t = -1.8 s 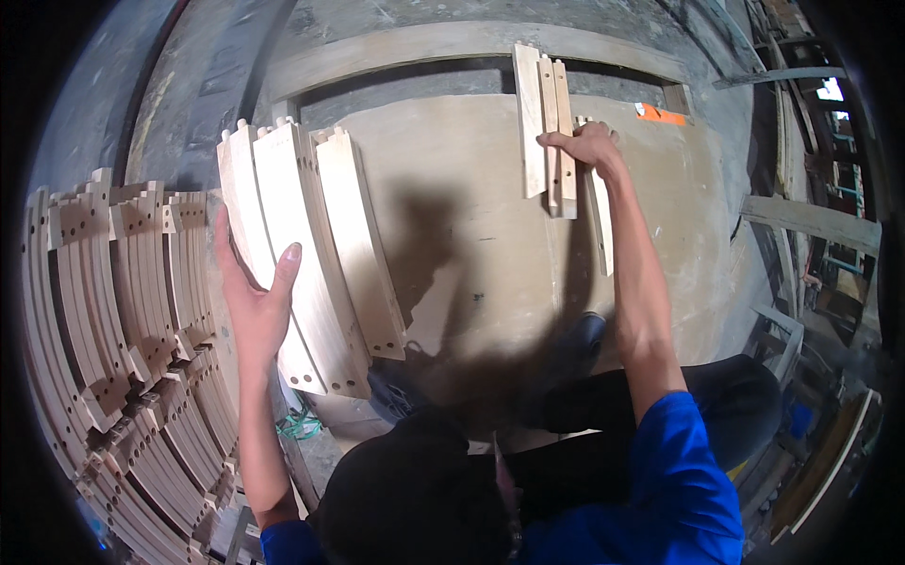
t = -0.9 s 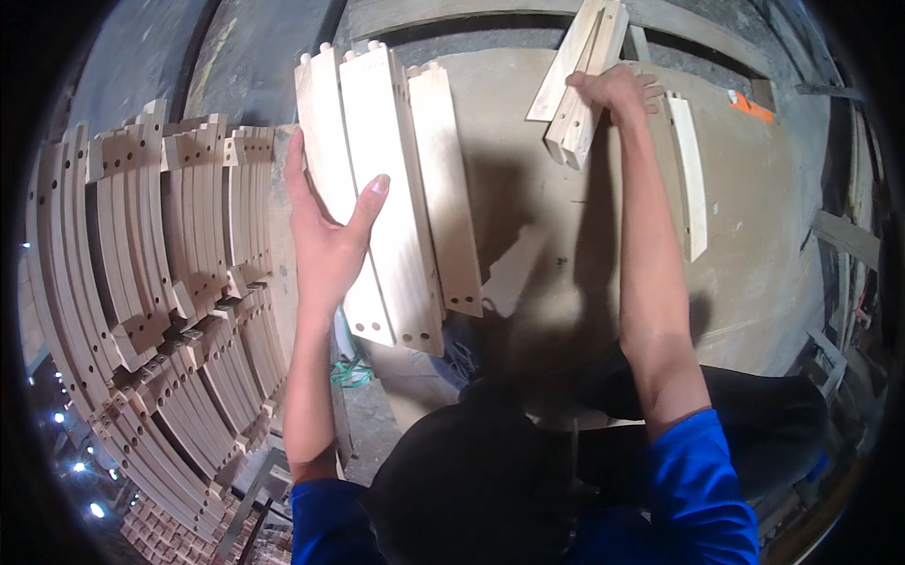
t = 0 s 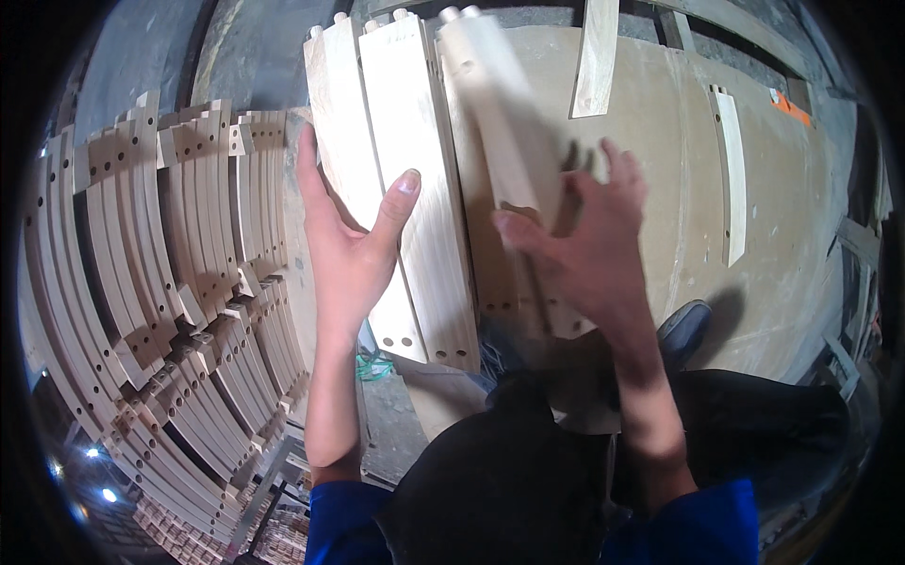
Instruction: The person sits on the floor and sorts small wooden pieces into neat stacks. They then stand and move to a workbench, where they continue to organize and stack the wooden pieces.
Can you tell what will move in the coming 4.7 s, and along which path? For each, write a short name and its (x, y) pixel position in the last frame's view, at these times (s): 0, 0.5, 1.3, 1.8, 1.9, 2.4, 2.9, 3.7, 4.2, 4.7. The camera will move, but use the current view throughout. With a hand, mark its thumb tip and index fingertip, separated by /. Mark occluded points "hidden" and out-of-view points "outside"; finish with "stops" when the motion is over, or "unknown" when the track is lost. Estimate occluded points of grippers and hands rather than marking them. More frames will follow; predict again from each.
bunch of curved wooden slats: (515, 169) (477, 187) (477, 187) (477, 187) (477, 187) (477, 187) (477, 187) hidden hidden hidden
curved wooden slat with dowels: (597, 49) (597, 49) (601, 37) (550, 116) (498, 152) (525, 191) (532, 205) (475, 176) (480, 186) (480, 186)
curved wooden slat with dowels: (733, 175) (733, 175) (733, 175) (733, 175) (733, 175) (733, 175) (733, 175) (733, 175) (731, 166) (657, 141)
left hand: (413, 178)/(321, 128) (392, 173)/(338, 126) (433, 166)/(308, 85) (436, 168)/(318, 94) (440, 161)/(321, 91) (425, 148)/(332, 100) (434, 148)/(334, 98) (430, 149)/(333, 94) (429, 147)/(340, 90) (426, 152)/(336, 99)
right hand: (505, 224)/(564, 188) (506, 230)/(518, 205) (587, 62)/(626, 68) (591, 174)/(576, 173) (554, 253)/(542, 219) (537, 253)/(541, 235) (567, 190)/(550, 214) (517, 235)/(531, 228) (711, 170)/(737, 174) (660, 186)/(660, 162)

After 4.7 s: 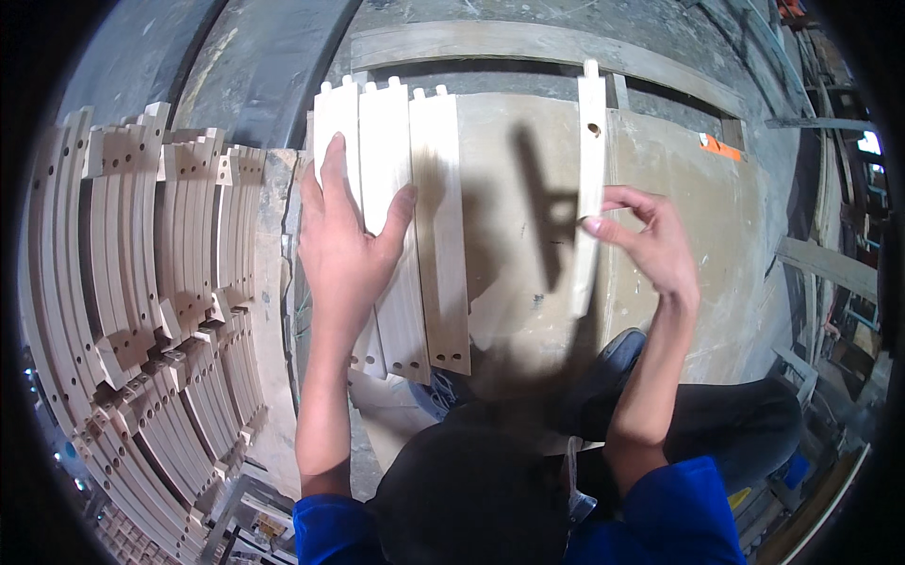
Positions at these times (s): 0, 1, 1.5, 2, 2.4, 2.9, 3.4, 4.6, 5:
curved wooden slat with dowels: (590, 191) (461, 219) (444, 223) (444, 223) (444, 223) (444, 223) hidden hidden hidden
left hand: (404, 195)/(337, 141) (401, 179)/(340, 137) (418, 192)/(341, 137) (410, 191)/(341, 142) (411, 205)/(341, 147) (572, 553)/(382, 418) unknown
right hand: (589, 226)/(591, 207) (493, 225)/(496, 214) (563, 180)/(531, 178) (613, 180)/(569, 164) (578, 190)/(583, 182) (825, 283)/(801, 288) (819, 509)/(810, 508) outside outside

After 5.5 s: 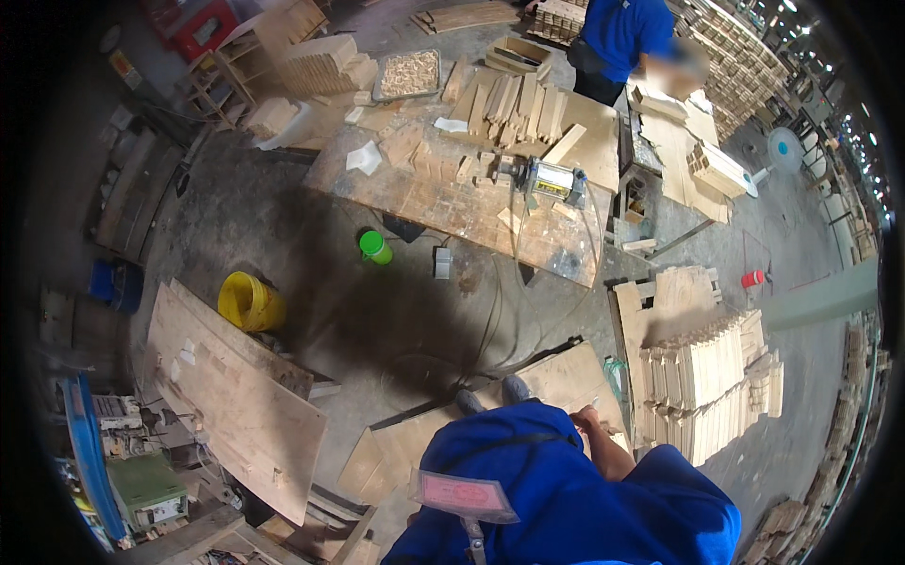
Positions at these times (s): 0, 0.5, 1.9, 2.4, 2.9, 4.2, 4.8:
pale wooden slat with holes: hidden hidden hidden hidden hidden (498, 43) (465, 160)
left hand: (424, 500)/(421, 488) (413, 518)/(416, 507) (413, 336)/(410, 338) (400, 209)/(399, 207) (478, 117)/(477, 117) (501, 18)/(516, 14) (483, 163)/(471, 161)
right hand: (571, 416)/(576, 422) (564, 435)/(570, 440) (538, 354)/(536, 362) (529, 323)/(527, 327) (496, 326)/(495, 336) (489, 305)/(484, 314) (509, 308)/(503, 301)

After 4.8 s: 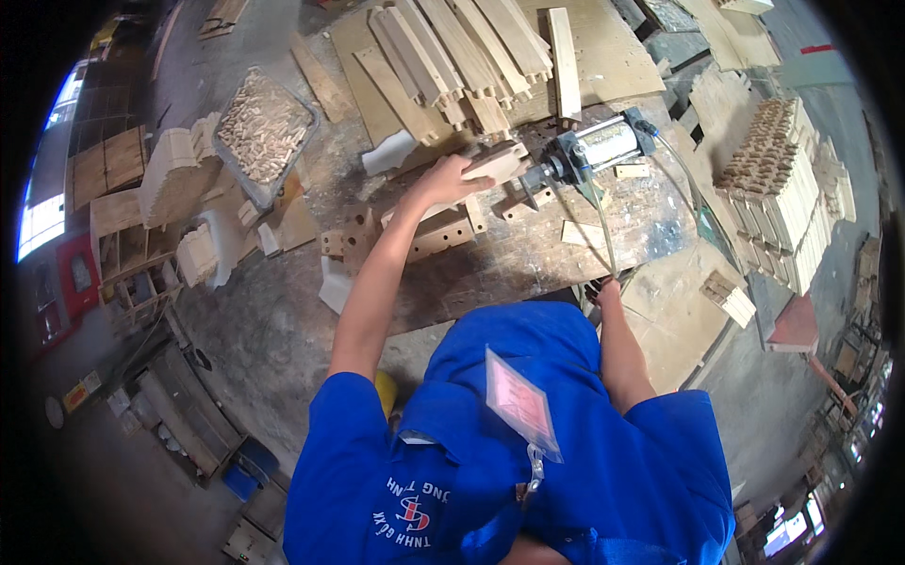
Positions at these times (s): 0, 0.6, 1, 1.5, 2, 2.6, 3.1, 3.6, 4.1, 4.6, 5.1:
pale wooden slat with holes: (455, 182) (429, 220) (415, 224) (415, 224) (415, 224) (415, 224) (415, 224) (415, 224) (423, 228) (468, 204) (443, 216)
pale wooden slat with holes: hidden hidden hidden (499, 28) (496, 27) (493, 30) (451, 119) (430, 218) (421, 223) (451, 202) (434, 213)
left hand: (497, 187)/(469, 185) (481, 213)/(443, 198) (489, 91)/(492, 77) (501, 49)/(524, 43) (494, 47)/(517, 41) (492, 54)/(521, 49) (498, 141)/(518, 105) (480, 205)/(488, 175) (497, 213)/(477, 173) (475, 228)/(434, 183) (466, 238)/(429, 200)
right hand: (609, 276)/(597, 271) (598, 275)/(583, 269) (606, 282)/(591, 274) (616, 293)/(590, 288) (618, 292)/(594, 276) (606, 283)/(585, 272) (609, 280)/(591, 261) (580, 285)/(589, 274) (570, 265)/(580, 258) (581, 265)/(588, 263) (612, 268)/(598, 275)

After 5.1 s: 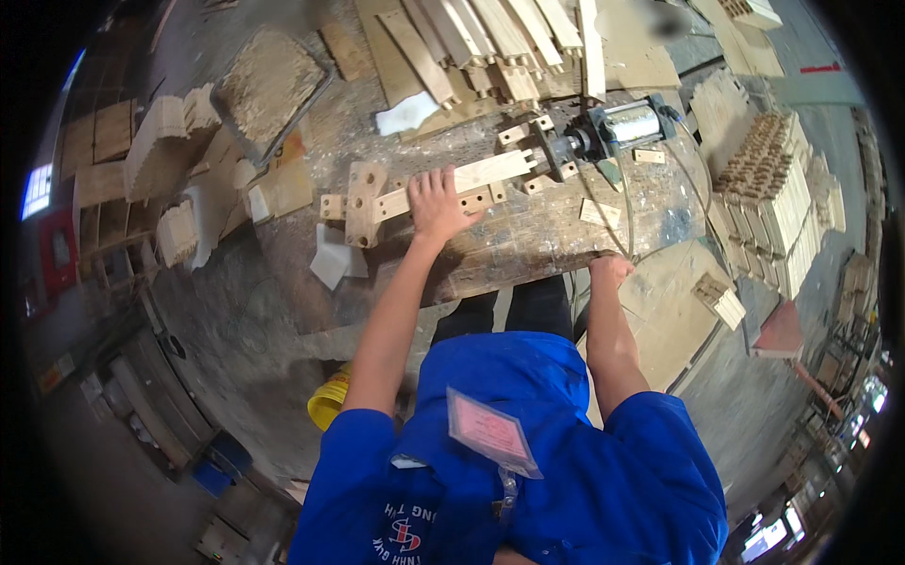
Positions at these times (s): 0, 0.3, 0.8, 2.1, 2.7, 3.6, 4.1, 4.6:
right hand: (623, 257)/(607, 265) (628, 258)/(611, 270) (630, 273)/(610, 269) (633, 267)/(606, 264) (636, 258)/(607, 260) (607, 281)/(575, 275) (604, 269)/(577, 265) (615, 274)/(594, 265)

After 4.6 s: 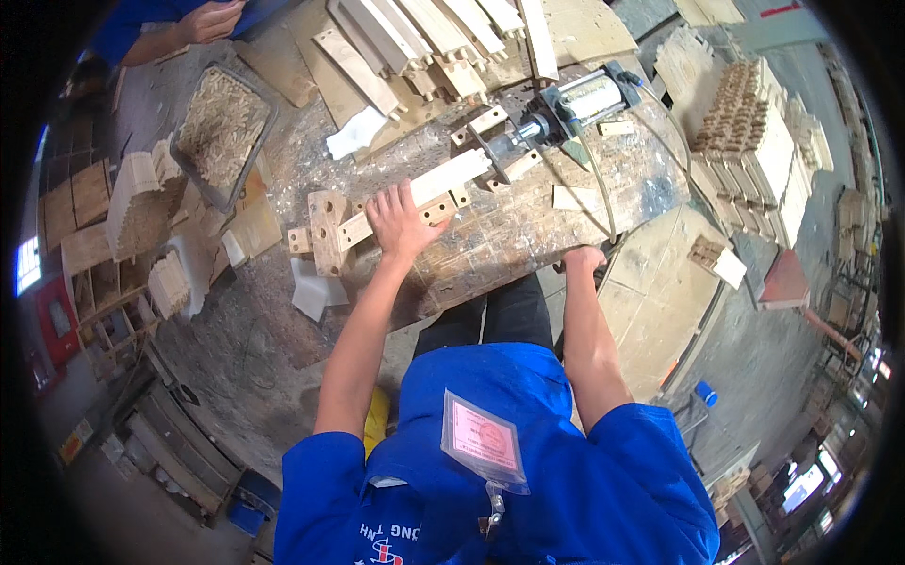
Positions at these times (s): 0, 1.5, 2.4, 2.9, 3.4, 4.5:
pale wooden slat with holes: (417, 203) (418, 205) (404, 183) (442, 224) (476, 259) (429, 238)
pale wooden slat with holes: (412, 192) (413, 195) (396, 170) (426, 208) (465, 231) (412, 217)
left hand: (446, 217)/(403, 178) (449, 220)/(407, 182) (425, 197)/(396, 166) (436, 253)/(415, 211) (444, 269)/(416, 221) (427, 254)/(420, 228)

